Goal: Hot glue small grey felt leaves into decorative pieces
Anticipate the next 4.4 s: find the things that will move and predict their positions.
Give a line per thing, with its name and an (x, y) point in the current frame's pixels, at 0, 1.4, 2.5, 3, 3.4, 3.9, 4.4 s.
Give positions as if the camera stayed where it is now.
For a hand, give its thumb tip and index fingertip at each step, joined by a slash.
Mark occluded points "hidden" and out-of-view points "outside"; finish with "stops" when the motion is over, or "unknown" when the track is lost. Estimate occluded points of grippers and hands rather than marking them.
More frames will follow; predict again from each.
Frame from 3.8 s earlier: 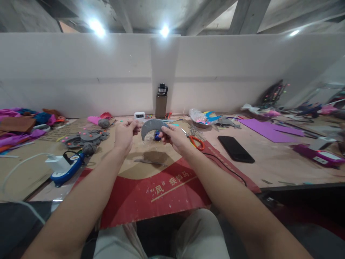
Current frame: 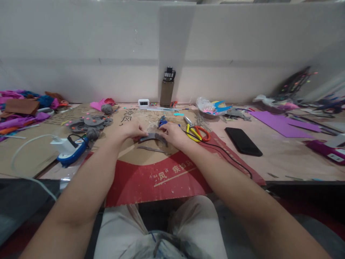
long thin grey felt strip: (152, 150) (142, 147) (156, 129) (160, 131) (160, 131) (163, 128) (179, 133)
left hand: (148, 137)/(141, 138) (136, 107)/(137, 112) (159, 117)/(156, 122) (165, 123)/(160, 129) (162, 121)/(161, 127) (158, 116)/(155, 120) (142, 105)/(138, 108)
right hand: (160, 133)/(159, 131) (149, 147)/(148, 148) (156, 121)/(159, 127) (159, 118)/(160, 120) (163, 116)/(161, 120) (170, 112)/(170, 116) (180, 107)/(183, 111)

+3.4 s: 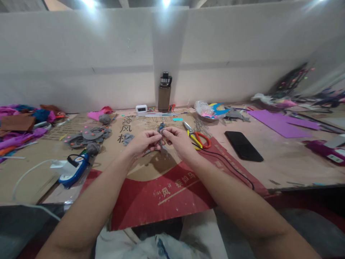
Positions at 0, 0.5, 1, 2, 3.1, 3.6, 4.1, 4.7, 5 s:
grey felt crescent: (155, 148) (155, 148) (155, 148) (155, 148) (155, 148) (159, 147) (162, 147) (154, 140) (151, 143)
blue hot glue gun: (162, 128) (162, 128) (162, 128) (162, 128) (163, 131) (171, 121) (168, 124) (171, 121) (167, 124)
long thin grey felt strip: (161, 144) (164, 141) (181, 146) (159, 179) stops
short thin grey felt strip: hidden hidden (131, 141) (161, 140) hidden hidden hidden hidden hidden
left hand: (163, 136)/(162, 141) (158, 131)/(156, 134) (141, 121)/(138, 125) (166, 135)/(163, 139) (151, 150)/(150, 152) (151, 150)/(151, 152) (153, 152)/(152, 153) (146, 142)/(145, 142) (135, 133)/(134, 134)
right hand: (163, 131)/(162, 134) (170, 127)/(171, 129) (180, 120)/(183, 123) (165, 130)/(165, 132) (172, 134)/(168, 132) (167, 130)/(169, 129) (165, 133)/(167, 134) (167, 129)/(168, 128) (164, 133)/(165, 130)

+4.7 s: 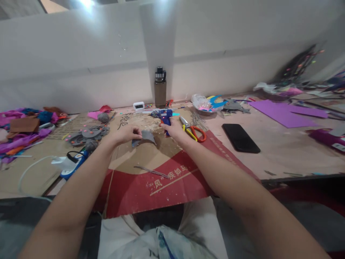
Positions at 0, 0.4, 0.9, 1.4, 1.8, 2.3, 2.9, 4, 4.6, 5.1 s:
grey felt crescent: (146, 135) (137, 140) stops
blue hot glue gun: (164, 117) (159, 119) (151, 125) (150, 128) (159, 123) (162, 122) (163, 125) (163, 129) stops
short thin grey felt strip: hidden hidden hidden hidden (137, 148) (142, 156) (144, 156) (145, 159) stops
small grey felt leaf: hidden hidden hidden hidden hidden hidden hidden (126, 136) (130, 143) (132, 156)
left hand: (141, 138)/(140, 138) (129, 130)/(128, 131) (136, 145)/(138, 147) unknown
right hand: (161, 125)/(162, 123) (157, 128)/(158, 126) (155, 134)/(156, 132) (155, 136)/(155, 134) (160, 129)/(160, 128) (162, 126)/(162, 127) (163, 130)/(167, 130) (148, 150)/(146, 152) stops

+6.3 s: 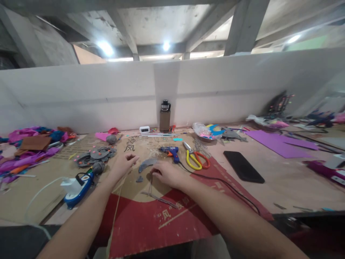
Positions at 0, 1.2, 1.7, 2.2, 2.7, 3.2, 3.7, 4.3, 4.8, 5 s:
decorated grey felt crescent ornament: (100, 153) hidden hidden (105, 132) (106, 122) (107, 126) (108, 128) (111, 129) stops

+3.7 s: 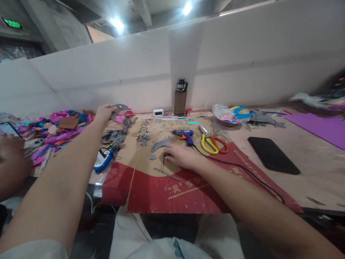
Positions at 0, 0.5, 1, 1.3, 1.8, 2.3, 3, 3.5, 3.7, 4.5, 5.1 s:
small grey felt leaf: (153, 157) (153, 157) (153, 157) (153, 157) (153, 157) (153, 157) (153, 157) (154, 153) (155, 151) (165, 154) (164, 155)
decorated grey felt crescent ornament: (121, 108) (123, 109) (124, 110) (125, 110) (125, 111) (124, 133) stops
right hand: (166, 157)/(165, 159) (166, 158)/(164, 158) (166, 158)/(164, 159) (166, 157)/(164, 158) (166, 158)/(164, 158) (167, 157)/(165, 157) (172, 147)/(169, 149) (170, 149)/(168, 150) (170, 148)/(169, 150) (170, 149)/(169, 151) (167, 153)/(167, 156)

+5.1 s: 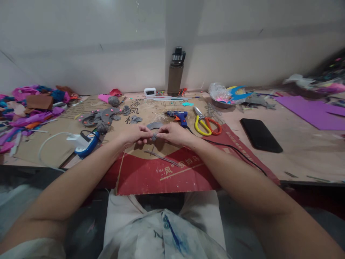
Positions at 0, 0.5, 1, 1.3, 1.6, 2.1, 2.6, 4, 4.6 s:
small grey felt leaf: (154, 138) (150, 142) (149, 141) stops
left hand: (154, 135)/(151, 137) (148, 141)/(148, 143) (146, 143)/(146, 143) (148, 135)/(146, 137) (149, 137)/(148, 138) (147, 138)/(146, 138) (136, 120)/(136, 118) (142, 120)/(139, 120) (141, 115)/(138, 114)
right hand: (157, 135)/(158, 138) (158, 135)/(158, 138) (159, 135)/(158, 138) (159, 135)/(158, 138) (160, 134)/(158, 137) (159, 135)/(158, 137) (160, 135)/(158, 137) (160, 133)/(158, 136) (161, 128)/(158, 131)

